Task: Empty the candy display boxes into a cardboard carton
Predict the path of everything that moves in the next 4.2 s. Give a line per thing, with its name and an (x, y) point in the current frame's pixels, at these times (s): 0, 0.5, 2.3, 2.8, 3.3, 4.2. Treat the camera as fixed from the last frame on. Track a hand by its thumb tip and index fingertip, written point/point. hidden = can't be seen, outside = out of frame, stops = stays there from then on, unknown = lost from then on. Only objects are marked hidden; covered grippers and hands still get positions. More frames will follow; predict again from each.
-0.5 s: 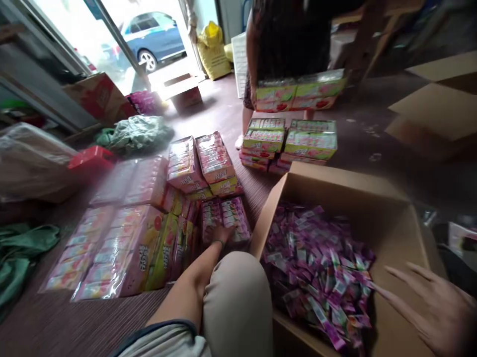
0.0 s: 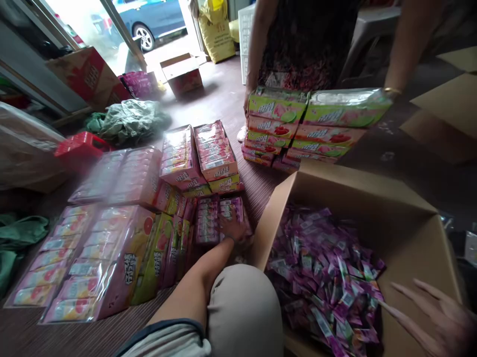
purple passion fruit candy box: (233, 217) (235, 220) outside (417, 304) (419, 292) outside
left hand: (245, 224)/(231, 212) (242, 224)/(228, 209) (412, 346)/(390, 307) (346, 221)/(347, 231) (346, 222)/(366, 245) (347, 221)/(371, 225)
right hand: (403, 312)/(383, 307) (386, 311)/(378, 286) unknown

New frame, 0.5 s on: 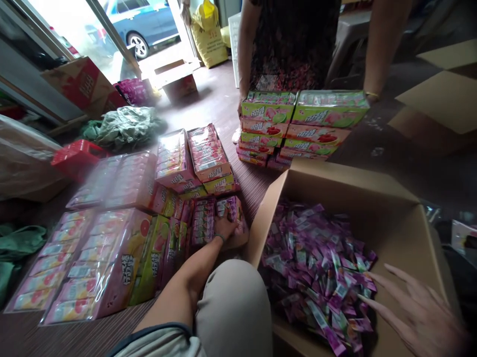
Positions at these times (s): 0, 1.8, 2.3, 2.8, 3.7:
purple passion fruit candy box: (232, 220) outside (393, 285) (395, 275) (450, 279)
left hand: (238, 224)/(225, 210) (383, 321)/(367, 290) (327, 213)/(332, 223) (329, 214)/(351, 235) (330, 213)/(352, 216)

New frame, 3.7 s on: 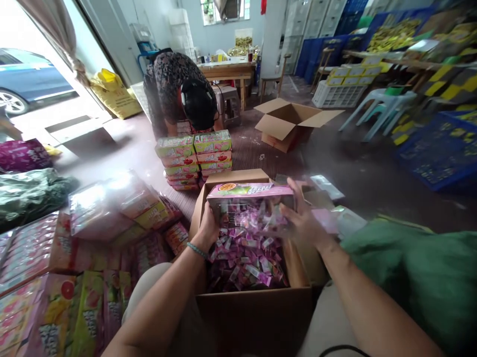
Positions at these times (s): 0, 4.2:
left hand: (215, 197)/(228, 194) (172, 237)/(165, 228)
right hand: (285, 201)/(290, 174) (261, 212)/(262, 205)

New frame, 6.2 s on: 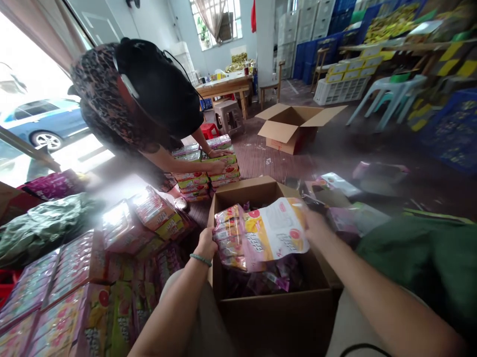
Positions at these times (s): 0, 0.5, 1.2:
pink and yellow grapefruit candy box: (253, 235) (258, 227) (260, 209)

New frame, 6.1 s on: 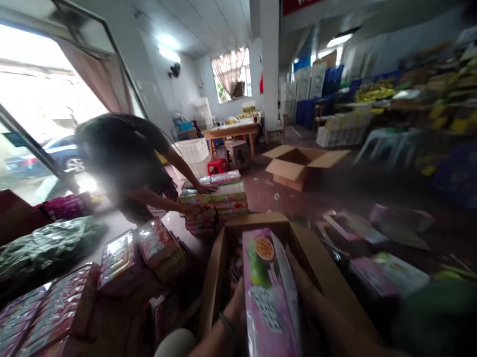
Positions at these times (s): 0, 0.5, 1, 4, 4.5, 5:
purple passion fruit candy box: hidden (265, 292) (278, 286) hidden hidden hidden
pink and yellow grapefruit candy box: (165, 312) (165, 312) (165, 312) (165, 315) (173, 325) (142, 319)

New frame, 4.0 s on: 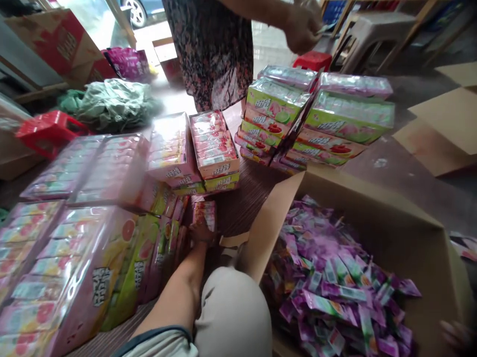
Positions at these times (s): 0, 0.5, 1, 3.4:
pink and yellow grapefruit candy box: (203, 217) (209, 229) (188, 263) outside
left hand: (220, 230)/(200, 216) (214, 236)/(200, 225) (188, 248)/(179, 209) (351, 239)/(360, 244)

